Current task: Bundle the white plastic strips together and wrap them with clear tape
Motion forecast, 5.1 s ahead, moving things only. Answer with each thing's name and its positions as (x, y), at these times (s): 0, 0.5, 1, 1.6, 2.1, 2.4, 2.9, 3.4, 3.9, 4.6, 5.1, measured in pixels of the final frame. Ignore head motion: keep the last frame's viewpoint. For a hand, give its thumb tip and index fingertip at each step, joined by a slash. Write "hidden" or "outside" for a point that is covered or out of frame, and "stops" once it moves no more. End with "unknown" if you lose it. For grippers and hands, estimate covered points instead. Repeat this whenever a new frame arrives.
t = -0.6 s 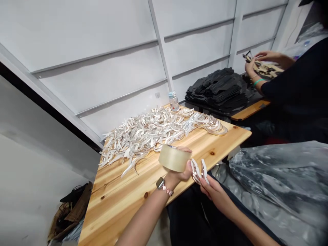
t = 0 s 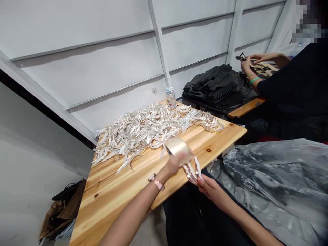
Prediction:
roll of clear tape: (178, 150) (185, 156) (176, 152) (165, 148) (171, 149) (176, 150) (174, 151) (174, 150) (182, 162) (179, 158) (177, 154)
small bundle of white plastic strips: (193, 172) (195, 181) (191, 173) (190, 173) (186, 176) (186, 175) (187, 176) (187, 173) (197, 172) (196, 172) (194, 171)
left hand: (184, 153)/(187, 153) (196, 169)/(196, 167) unknown
right hand: (197, 177)/(194, 185) (194, 178)/(195, 190) (194, 178)/(194, 187) (193, 178)/(189, 184) (191, 182)/(187, 190) (191, 180)/(188, 188) (191, 182)/(186, 188) (193, 180)/(186, 183) (195, 179)/(191, 187) (195, 177)/(193, 189) (194, 177)/(194, 188)

